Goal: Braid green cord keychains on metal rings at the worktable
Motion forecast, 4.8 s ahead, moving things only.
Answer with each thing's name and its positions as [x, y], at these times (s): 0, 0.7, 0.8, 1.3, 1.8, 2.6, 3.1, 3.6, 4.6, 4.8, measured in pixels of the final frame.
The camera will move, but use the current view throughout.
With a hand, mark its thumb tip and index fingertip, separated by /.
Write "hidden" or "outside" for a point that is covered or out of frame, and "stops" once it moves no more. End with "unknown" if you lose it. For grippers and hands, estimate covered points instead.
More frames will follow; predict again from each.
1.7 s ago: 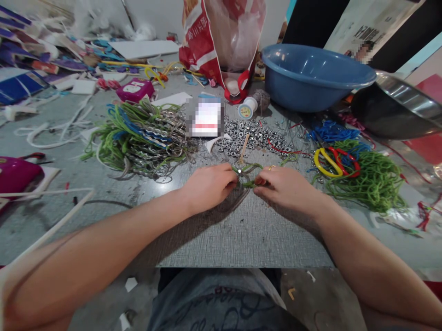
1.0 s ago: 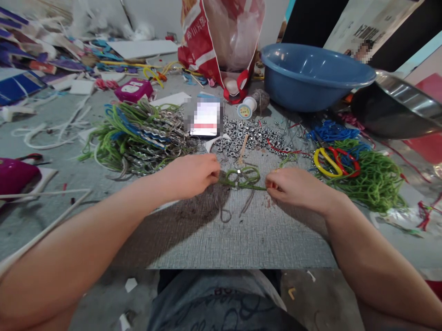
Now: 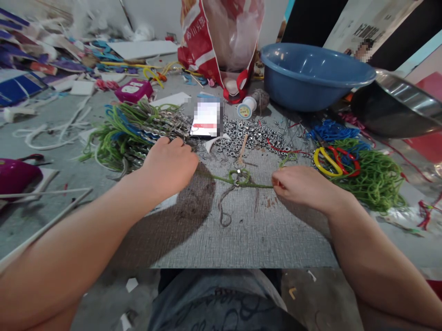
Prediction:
left hand: [184, 165]/[184, 169] [229, 186]/[231, 180] [229, 184]/[231, 178] [230, 185]/[238, 181] [241, 188]/[240, 182] [237, 187]/[238, 186] [238, 184]/[239, 183] [238, 183]/[237, 182] [247, 190]/[238, 178] [249, 194]/[237, 178]
right hand: [279, 184]/[280, 190] [235, 187]/[234, 179] [235, 187]/[235, 178] [243, 186]/[244, 186] [263, 196]/[255, 200] [244, 179]/[242, 181] [244, 189]/[241, 187] [243, 186]/[244, 187] [247, 191]/[245, 171] [254, 176]/[252, 176]

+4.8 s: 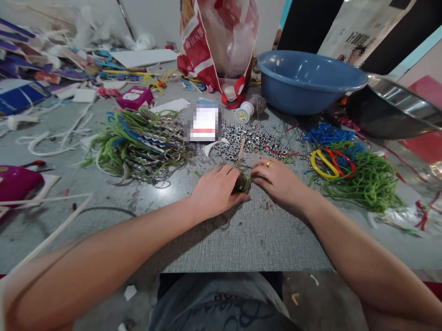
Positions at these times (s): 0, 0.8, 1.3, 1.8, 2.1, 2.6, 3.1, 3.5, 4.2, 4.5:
left hand: [248, 196]/[236, 182] [246, 220]/[246, 173] [232, 190]/[239, 175] [227, 184]/[233, 180] [226, 182]/[231, 182] [223, 178]/[234, 182] [238, 180]/[247, 168] [240, 181]/[248, 166] [241, 178]/[244, 181] [241, 180]/[244, 184]
right hand: [253, 179]/[251, 179] [258, 165]/[257, 168] [248, 207]/[249, 210] [235, 190]/[237, 181] [241, 193]/[244, 188] [232, 229]/[225, 226] [244, 181]/[245, 184] [244, 177]/[240, 164] [247, 172]/[246, 181] [243, 173]/[250, 188]

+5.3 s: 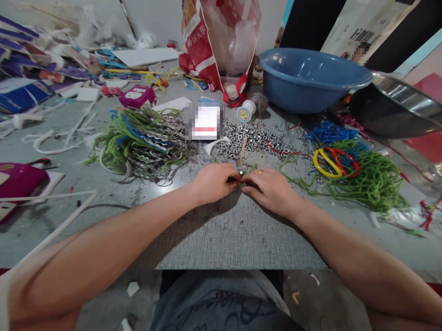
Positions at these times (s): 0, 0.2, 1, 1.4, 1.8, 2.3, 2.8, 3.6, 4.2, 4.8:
left hand: [236, 183]/[238, 185] [240, 189]/[238, 187] [234, 180]/[239, 181] [226, 197]/[235, 180] [240, 190]/[234, 165] [244, 198]/[230, 164] [230, 190]/[211, 158] [231, 183]/[235, 184] [237, 186]/[231, 184] [230, 194]/[225, 195]
right hand: [242, 188]/[241, 184] [245, 184]/[241, 182] [241, 197]/[246, 197] [246, 224]/[254, 229] [244, 193]/[238, 191] [243, 192]/[256, 170] [248, 193]/[270, 176] [248, 179]/[244, 178] [252, 178]/[251, 182] [257, 177]/[250, 177]

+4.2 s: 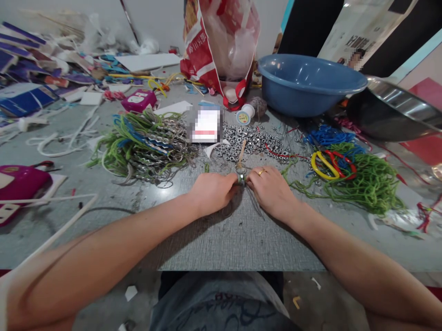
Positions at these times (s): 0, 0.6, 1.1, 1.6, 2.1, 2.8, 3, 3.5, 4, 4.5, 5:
left hand: [237, 188]/[230, 186] [229, 196]/[225, 197] [234, 186]/[228, 186] [227, 196]/[225, 198] [224, 195]/[221, 198] [228, 189]/[222, 194] [228, 188]/[221, 194] [229, 190]/[223, 191] [222, 196]/[219, 200] [224, 178]/[210, 186] [215, 172]/[220, 174]
right hand: [251, 180]/[250, 184] [256, 179]/[249, 179] [248, 184]/[249, 183] [252, 195]/[254, 199] [255, 193]/[257, 198] [251, 189]/[255, 196] [251, 189]/[255, 195] [253, 189]/[256, 195] [256, 199]/[262, 204] [258, 178]/[268, 186] [259, 152]/[252, 151]

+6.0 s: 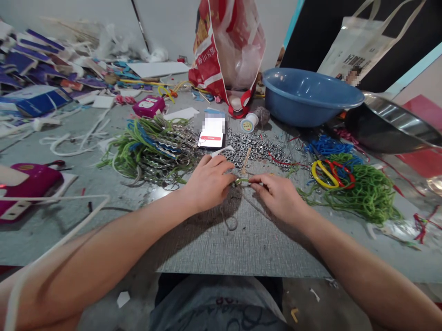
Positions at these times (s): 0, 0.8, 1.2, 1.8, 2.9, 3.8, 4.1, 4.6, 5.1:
green and gray cord keychain with beads: [238, 182] [243, 185] [242, 185] [243, 185] [245, 187] [252, 182] [251, 183] [251, 184] [251, 179]
left hand: [226, 182]/[233, 182] [237, 192]/[237, 191] [238, 192]/[236, 192] [237, 189]/[237, 186] [235, 181]/[241, 180] [250, 189]/[244, 187] [258, 202]/[244, 186] [253, 194]/[245, 186] [247, 184]/[238, 190]
right hand: [253, 184]/[246, 183] [242, 195]/[245, 197] [240, 195]/[243, 198] [247, 183]/[246, 183] [266, 182]/[264, 185] [255, 178]/[259, 180] [252, 178]/[257, 181] [252, 182]/[255, 185] [258, 180]/[256, 179]

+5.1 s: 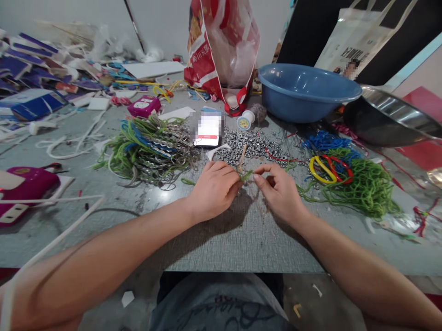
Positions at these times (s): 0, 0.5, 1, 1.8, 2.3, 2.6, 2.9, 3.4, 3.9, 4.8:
left hand: [243, 182]/[234, 188] [245, 186]/[235, 191] [247, 181]/[229, 193] [245, 186]/[239, 192] [236, 190]/[235, 189] [233, 193]/[232, 192] [235, 195]/[232, 193] [236, 195]/[233, 193] [237, 194]/[235, 195] [232, 191]/[231, 193]
right hand: [254, 177]/[252, 176] [250, 185]/[238, 185] [249, 186]/[239, 176] [250, 189]/[242, 189] [252, 186]/[248, 189] [249, 190]/[250, 194] [247, 192]/[248, 196] [245, 192]/[243, 195] [245, 192]/[242, 195] [244, 193]/[241, 191]

